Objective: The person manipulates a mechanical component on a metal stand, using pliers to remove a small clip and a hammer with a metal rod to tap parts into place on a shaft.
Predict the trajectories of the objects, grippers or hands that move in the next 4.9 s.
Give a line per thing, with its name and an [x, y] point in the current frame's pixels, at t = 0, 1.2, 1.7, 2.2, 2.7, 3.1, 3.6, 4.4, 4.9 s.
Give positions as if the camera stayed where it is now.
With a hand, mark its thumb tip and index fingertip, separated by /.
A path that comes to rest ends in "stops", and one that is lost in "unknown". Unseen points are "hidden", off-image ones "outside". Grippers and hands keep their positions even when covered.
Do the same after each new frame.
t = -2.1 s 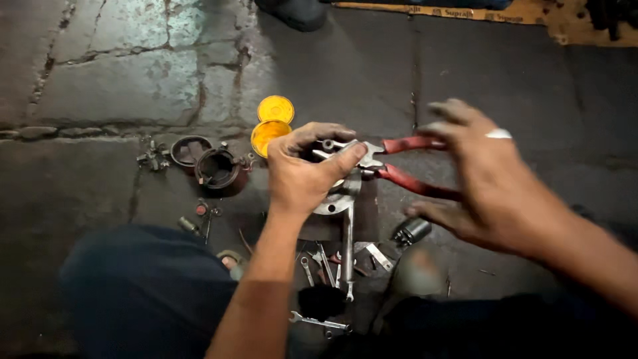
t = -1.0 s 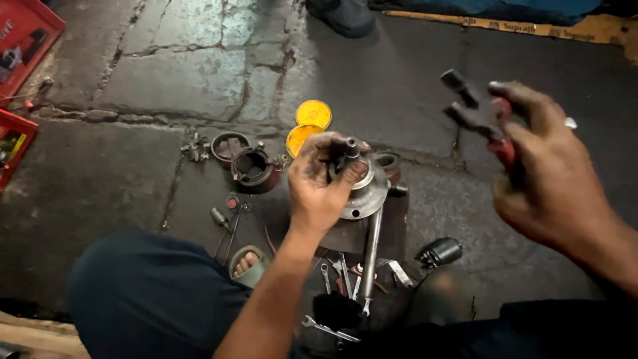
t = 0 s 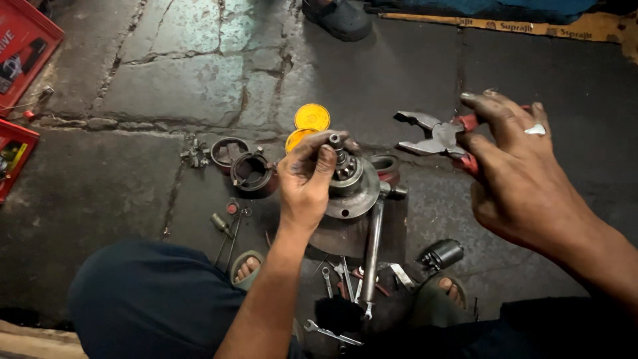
red-handled combination pliers: [461, 140] [433, 159] [431, 161] [428, 160] [429, 160] [428, 161] [425, 162] stops
steel claw hammer: [374, 244] [374, 244] [374, 244] [374, 244] [374, 244] [374, 244] [374, 244] [373, 344] [407, 312]
starter motor armature with shaft, pinion and flange: [349, 184] [369, 193] [368, 191] [368, 190] [366, 191] [358, 186] [358, 189] [361, 192] [378, 196]
left hand: [333, 149]/[343, 135] [373, 172]/[369, 152] [371, 169]/[368, 152] [370, 169]/[369, 151] [371, 168]/[368, 147] [361, 240]/[354, 228] [387, 254]/[390, 259] outside/[336, 348] outside/[316, 268]
right hand: [483, 175]/[468, 147] [470, 173]/[449, 154] [478, 179]/[452, 157] [469, 178]/[453, 162] [466, 179]/[450, 161] [465, 185]/[451, 169] [464, 186]/[444, 167] [460, 184]/[446, 165] [465, 183]/[443, 162]

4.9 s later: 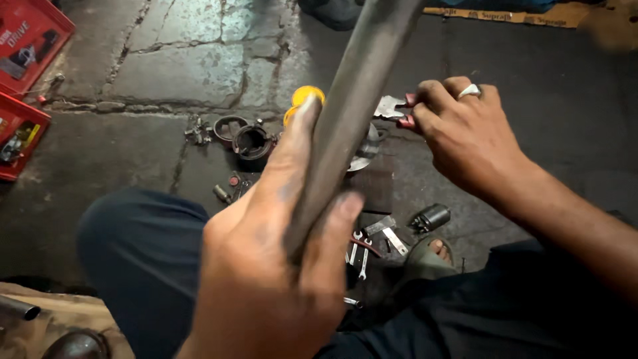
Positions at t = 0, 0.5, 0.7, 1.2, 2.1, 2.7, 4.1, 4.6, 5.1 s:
red-handled combination pliers: [402, 110] [406, 114] [404, 108] [404, 107] [403, 107] [397, 109] [397, 114] [395, 117] [446, 63]
steel claw hammer: [354, 90] [407, 104] [373, 100] [368, 96] [373, 120] [384, 114] [381, 187] [369, 193] [369, 193]
starter motor armature with shaft, pinion and flange: [365, 145] [364, 147] [364, 148] [361, 143] [363, 143] [359, 144] [346, 141] [346, 143] [349, 138]
left hand: [345, 210]/[301, 121] [368, 203]/[344, 120] [343, 217]/[314, 129] [353, 197]/[315, 98] [342, 204]/[320, 141] [348, 199]/[321, 105] [380, 206]/[379, 211] [367, 173]/[314, 153] [373, 164]/[339, 136]
right hand: [439, 126]/[420, 110] [434, 129]/[419, 114] [440, 126]/[422, 112] [440, 126]/[424, 112] [440, 125]/[424, 110] [429, 129]/[417, 113] [435, 135]/[416, 120] [431, 137]/[413, 118] [434, 119]/[421, 89]

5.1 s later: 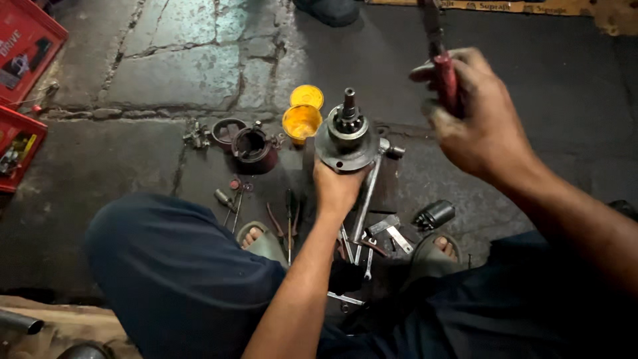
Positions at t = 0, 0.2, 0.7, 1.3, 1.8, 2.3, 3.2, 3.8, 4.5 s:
red-handled combination pliers: [441, 58] [403, 64] [390, 56] [419, 41] [454, 28] [458, 29] [431, 149] [405, 190] [405, 190]
steel claw hammer: [370, 189] [370, 189] [370, 189] [370, 189] [370, 189] [370, 189] [370, 189] [370, 189] [436, 159]
starter motor armature with shaft, pinion and flange: [347, 138] [350, 140] [358, 135] [356, 138] [354, 134] [347, 134] [328, 124] [357, 120] [364, 126]
left hand: [372, 162]/[336, 136] [375, 159]/[334, 127] [346, 169]/[319, 120] [365, 113]/[348, 99] [348, 112]/[355, 100] [334, 107]/[345, 98] [312, 97]/[317, 87] [351, 93]/[351, 84] [354, 97]/[357, 88]
right hand: [431, 115]/[416, 85] [385, 107]/[384, 87] [374, 92]/[372, 83] [399, 71]/[391, 66] [431, 60]/[427, 57] [435, 66]/[430, 62] [432, 171]/[440, 178] [426, 189]/[435, 197] [417, 193]/[425, 205]

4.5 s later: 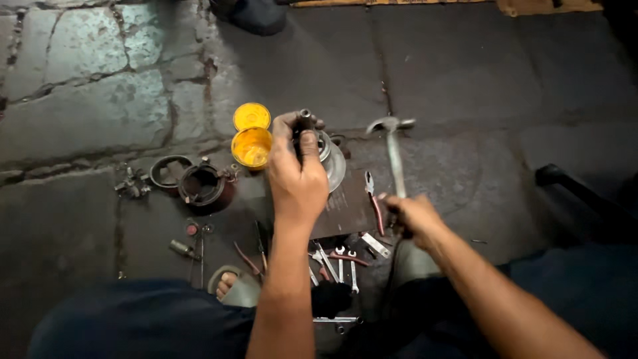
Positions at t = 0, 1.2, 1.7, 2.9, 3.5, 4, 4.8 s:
red-handled combination pliers: [375, 202] [375, 202] [368, 190] [512, 101] [470, 204] [463, 220] [465, 226]
steel claw hammer: [396, 168] [387, 180] [399, 184] stops
starter motor armature with shaft, pinion and flange: [324, 160] [341, 163] [333, 164] [299, 168] [296, 168] [307, 169] [314, 169]
left hand: [308, 131]/[309, 120] [340, 138]/[337, 126] [323, 139]/[326, 132] [277, 134]/[283, 125] [259, 131]/[270, 117] [291, 138]/[274, 118] [293, 130]/[290, 117]
right hand: [383, 201]/[392, 211] [381, 204]/[391, 187] [363, 209]/[368, 202] [459, 80]/[449, 74] [435, 137]/[418, 115] [427, 144]/[415, 125] [425, 149]/[407, 126]

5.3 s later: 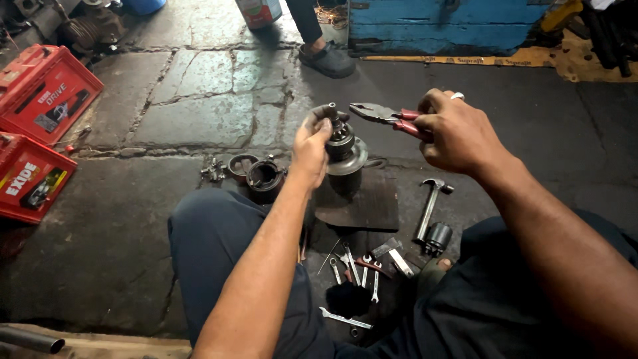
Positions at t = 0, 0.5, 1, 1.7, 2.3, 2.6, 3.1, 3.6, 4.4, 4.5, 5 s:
red-handled combination pliers: [397, 119] [400, 116] [395, 123] [392, 126] [385, 124] [396, 146] [385, 149] [410, 116] [392, 146] [392, 146] [402, 150]
starter motor armature with shaft, pinion and flange: [344, 153] [345, 152] [354, 158] [355, 159] [344, 153] [341, 151] [334, 148] [335, 146] [338, 143] stops
left hand: [330, 122]/[332, 109] [328, 119]/[331, 107] [357, 142]/[348, 106] [363, 144]/[360, 112] [358, 134]/[350, 116] [359, 147]/[348, 125] [352, 152]/[339, 120] [345, 144]/[338, 135] [357, 146]/[347, 124] [357, 147]/[347, 125] [362, 146]/[351, 121]
right hand: [426, 145]/[414, 127] [434, 147]/[409, 119] [432, 148]/[407, 122] [417, 143]/[402, 131] [428, 145]/[415, 101] [433, 159]/[418, 116] [412, 153]/[397, 123] [416, 133]/[396, 94] [428, 148]/[405, 119] [428, 146]/[406, 120] [431, 154]/[415, 130]

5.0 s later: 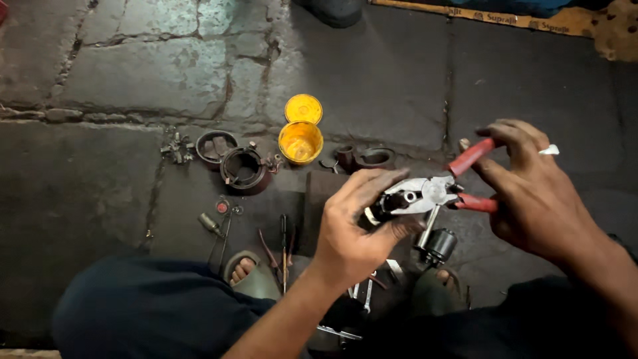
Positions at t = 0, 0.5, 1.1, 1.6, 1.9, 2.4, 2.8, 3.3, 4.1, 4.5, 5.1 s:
red-handled combination pliers: [452, 187] [467, 193] [466, 189] [486, 177] [471, 183] [459, 184] [455, 184] [458, 184] [447, 169] [493, 151] [470, 163]
starter motor armature with shaft, pinion and flange: [387, 209] [389, 203] [387, 208] [375, 203] [377, 208] [381, 208] [380, 208] [381, 207] [382, 195] [376, 197] [379, 206]
left hand: [421, 224]/[404, 174] [424, 224]/[406, 176] [424, 229]/[402, 167] [412, 212]/[393, 181] [412, 216]/[392, 185] [417, 224]/[392, 169] [419, 224]/[401, 178] [420, 226]/[401, 176] [416, 203]/[397, 163] [386, 196]/[381, 165] [389, 199]/[376, 179]
right hand: [494, 202]/[479, 166] [496, 210]/[487, 171] [481, 205]/[451, 149] [505, 196]/[481, 153] [496, 201]/[477, 166] [493, 201]/[461, 153] [481, 193]/[455, 155] [482, 194]/[460, 159] [470, 184]/[448, 158] [496, 165]/[492, 157] [486, 183]/[464, 143]

